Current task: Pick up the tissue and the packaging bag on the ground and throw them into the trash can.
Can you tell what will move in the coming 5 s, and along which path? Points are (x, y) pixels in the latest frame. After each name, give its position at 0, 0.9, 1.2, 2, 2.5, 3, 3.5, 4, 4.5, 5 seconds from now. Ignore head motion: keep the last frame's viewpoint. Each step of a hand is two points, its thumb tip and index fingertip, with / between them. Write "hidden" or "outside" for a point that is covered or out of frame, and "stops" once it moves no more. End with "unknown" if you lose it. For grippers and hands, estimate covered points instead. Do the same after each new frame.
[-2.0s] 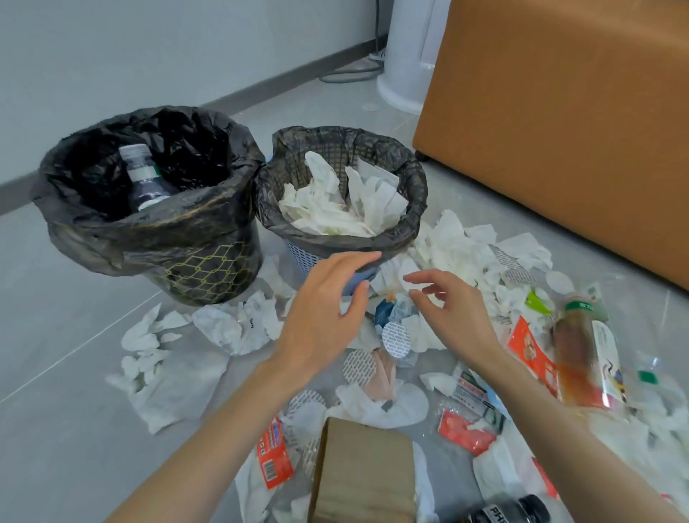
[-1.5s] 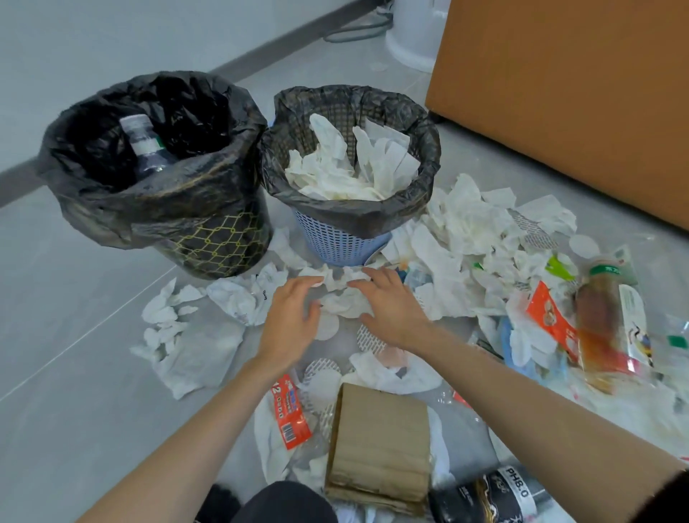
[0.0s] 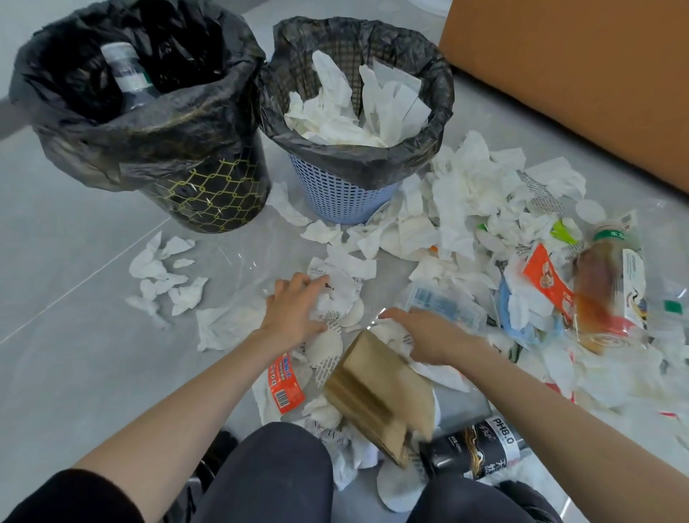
white printed packaging bag: (332, 297) (326, 251) (319, 251) (187, 64) outside (338, 81) stops
bunch of tissues with printed round seals: (401, 340) (424, 278) (395, 330) (366, 63) (352, 90) (385, 106) stops
brown cardboard piece: (380, 394) (380, 394) (380, 394) (380, 394) (380, 394) (380, 394) (380, 394) (380, 394) (401, 384) (398, 394)
pink face mask and blue wrapper: (424, 306) (424, 306) (424, 306) (424, 306) (424, 306) (424, 306) (424, 306) (437, 301) (475, 276) (471, 259)
left hand: (326, 320)/(327, 274) (318, 266)/(318, 265) (310, 264)/(309, 250) (189, 99)/(177, 71) outside (327, 62)/(278, 18) (419, 182)/(438, 150) (406, 329)/(391, 287) (411, 383)/(397, 303) (390, 358)/(375, 326)
right hand: (407, 346)/(380, 314) (427, 266)/(426, 257) (391, 330)/(417, 334) (380, 31)/(386, 11) (358, 118)/(361, 64) (440, 152)/(449, 119) (412, 337)/(430, 279) (448, 306)/(446, 310) (466, 287)/(469, 283) (459, 269)/(462, 263)

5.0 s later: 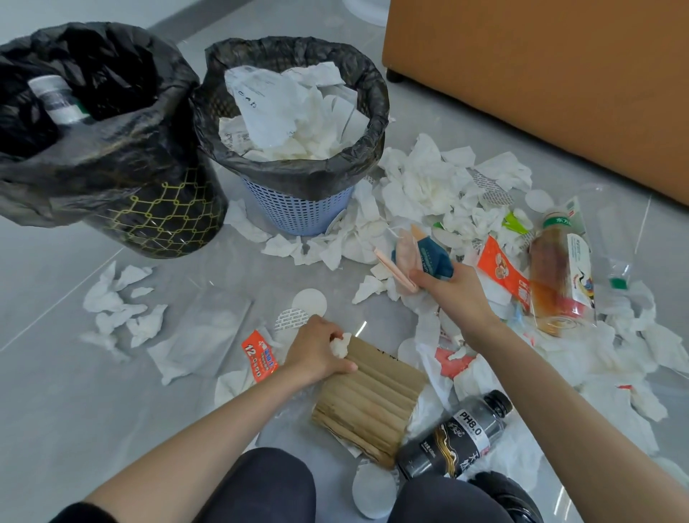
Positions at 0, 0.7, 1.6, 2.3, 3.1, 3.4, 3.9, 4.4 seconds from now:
brown cardboard piece: (369, 399) (350, 247) (285, 99) stops
pink face mask and blue wrapper: (420, 259) (444, 174) (326, 18) (284, 131) (314, 115) stops
left hand: (358, 364)/(343, 334) (326, 203)/(323, 180) (228, 44)/(202, 12) (259, 144)/(238, 94) (303, 125)/(308, 136) (391, 156)/(399, 145) (392, 273)/(405, 232) (360, 293)/(386, 279)
right hand: (411, 270)/(414, 263) (433, 191)/(435, 184) (350, 41)/(339, 20) (304, 161)/(298, 148) (394, 131)/(371, 113) (466, 217)/(452, 199) (458, 317)/(443, 275) (455, 290)/(446, 273)

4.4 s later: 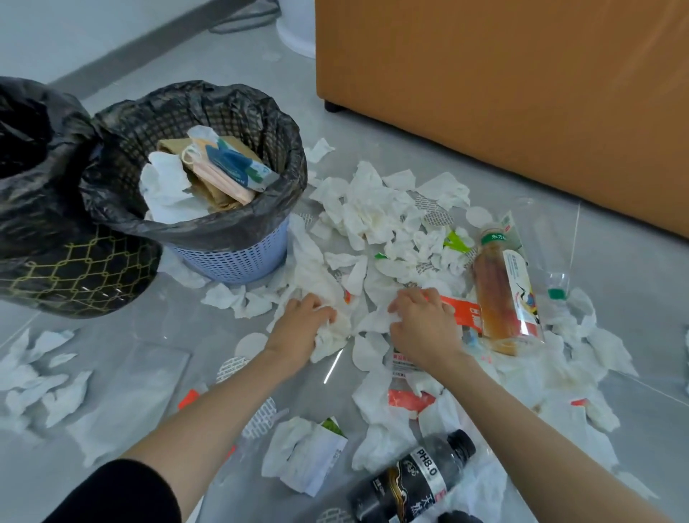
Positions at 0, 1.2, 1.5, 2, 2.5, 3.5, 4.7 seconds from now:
large bunch of white tissues: (350, 307) (264, 126) (155, 19) (176, 143) (184, 175) (115, 158) (115, 158)
clear bag with red barcode label: (199, 410) (199, 410) (199, 410) (199, 410) (199, 410) (199, 410) (204, 456)
clear tulip-print bag with red strip: (411, 383) (411, 383) (411, 383) (411, 383) (411, 383) (411, 383) (331, 379)
left hand: (306, 332)/(333, 314) (206, 194)/(235, 153) (123, 114)/(152, 64) (191, 201)/(197, 176) (169, 201)/(174, 173) (188, 165)/(202, 125) (249, 431)/(211, 345)
right hand: (400, 320)/(390, 302) (333, 122)/(325, 111) outside (205, 170)/(191, 139) (225, 221)/(218, 209) (298, 199)/(283, 166) (319, 356)/(323, 349)

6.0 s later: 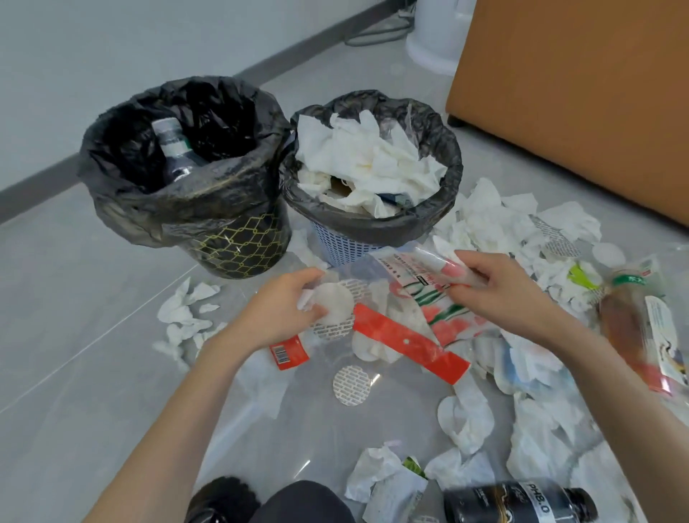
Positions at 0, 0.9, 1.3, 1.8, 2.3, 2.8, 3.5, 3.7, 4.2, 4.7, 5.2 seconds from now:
clear bag with red barcode label: (287, 347) (366, 141) (370, 193) (374, 216) (365, 219) hidden hidden hidden hidden hidden hidden
clear tulip-print bag with red strip: (420, 307) (491, 190) (538, 189) (476, 71) (353, 143) (361, 173) (359, 184) (359, 183) (353, 175) (365, 166) (365, 166)
left hand: (327, 300)/(326, 277) (354, 101)/(337, 116) (372, 137)/(366, 126) (367, 193)/(372, 177) (336, 178)/(336, 190) (305, 165)/(306, 134) (300, 187)/(298, 158) (305, 185)/(303, 157) (308, 186)/(300, 160) (343, 180)/(348, 137) (476, 254)/(495, 223)
right hand: (449, 288)/(450, 295) (496, 212)/(489, 203) (533, 218)/(548, 208) (465, 121)/(464, 142) (413, 169)/(368, 160) (347, 193)/(329, 176) (356, 224)/(352, 226) (342, 213)/(364, 200) (367, 209)/(340, 196) (428, 170)/(405, 136) (531, 339)/(525, 309)

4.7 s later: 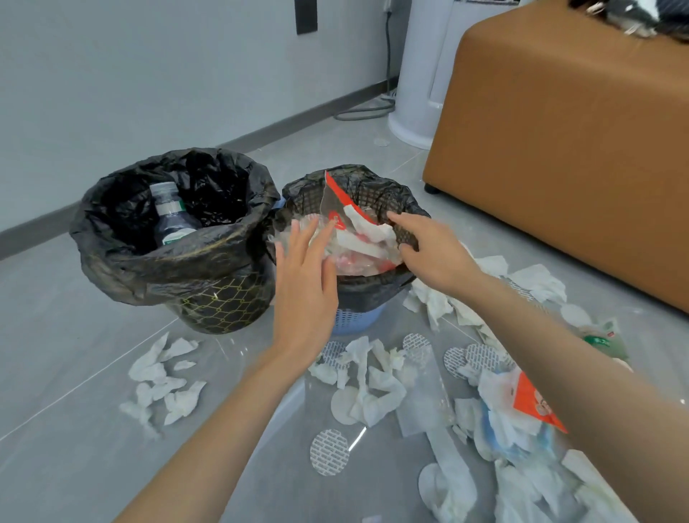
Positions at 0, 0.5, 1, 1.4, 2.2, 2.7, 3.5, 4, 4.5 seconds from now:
crumpled white tissue scraps: (366, 377) (366, 377) (366, 377) (385, 396) (375, 400) (402, 357) (327, 212) (370, 189) (370, 189)
small white tissue: hidden (520, 411) (520, 411) (520, 411) (485, 420) (492, 388) (362, 207) (403, 187) (403, 187)
blue mesh trash basket with black liner: (350, 250) (350, 250) (350, 250) (350, 250) (350, 250) (350, 250) (350, 250) (350, 250) (360, 234)
left hand: (328, 252)/(334, 216) (450, 324)/(466, 295) (390, 428)/(386, 374) (382, 426)/(393, 413) (354, 412)/(376, 388) (382, 346)/(410, 332) (341, 219)/(343, 213) (285, 236)/(289, 208) (267, 302)/(275, 292)
right hand: (406, 243)/(385, 211) (510, 406)/(503, 373) (525, 460)/(496, 424) (508, 452)/(491, 412) (472, 457)/(460, 424) (500, 393)/(498, 386) (379, 201)/(380, 188) (380, 249)/(376, 233) (343, 266)/(345, 264)

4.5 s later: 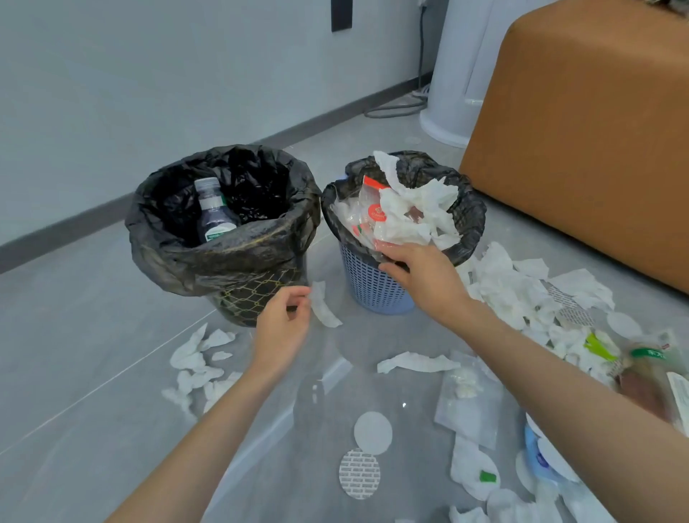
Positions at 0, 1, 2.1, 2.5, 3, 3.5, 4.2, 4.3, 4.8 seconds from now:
blue mesh trash basket with black liner: (401, 232) (409, 215) stops
short white tissue scrap: (322, 306) (356, 326) (385, 348) (376, 345) (395, 259) hidden hidden hidden hidden
long white tissue strip: (417, 363) (417, 363) (417, 377) (405, 354) (426, 233) (383, 195) hidden hidden hidden
crumpled white tissue wad: (479, 275) (464, 280) (437, 328) (442, 320) (487, 209) (409, 185) (400, 215) (396, 221) (401, 227)
left hand: (306, 298)/(314, 288) (358, 343)/(362, 329) (391, 374)/(395, 372) (381, 349)/(388, 347) (415, 229)/(425, 221) (372, 179)/(373, 172) (371, 206)/(369, 201) (362, 199)/(364, 200) (358, 209)/(363, 199)
right hand: (383, 264)/(383, 262) (459, 298)/(462, 276) (427, 346)/(429, 324) (444, 335)/(443, 324) (494, 197)/(490, 182) (423, 185)/(418, 173) (388, 248)/(387, 246) (394, 251)/(389, 251) (386, 250)/(394, 238)

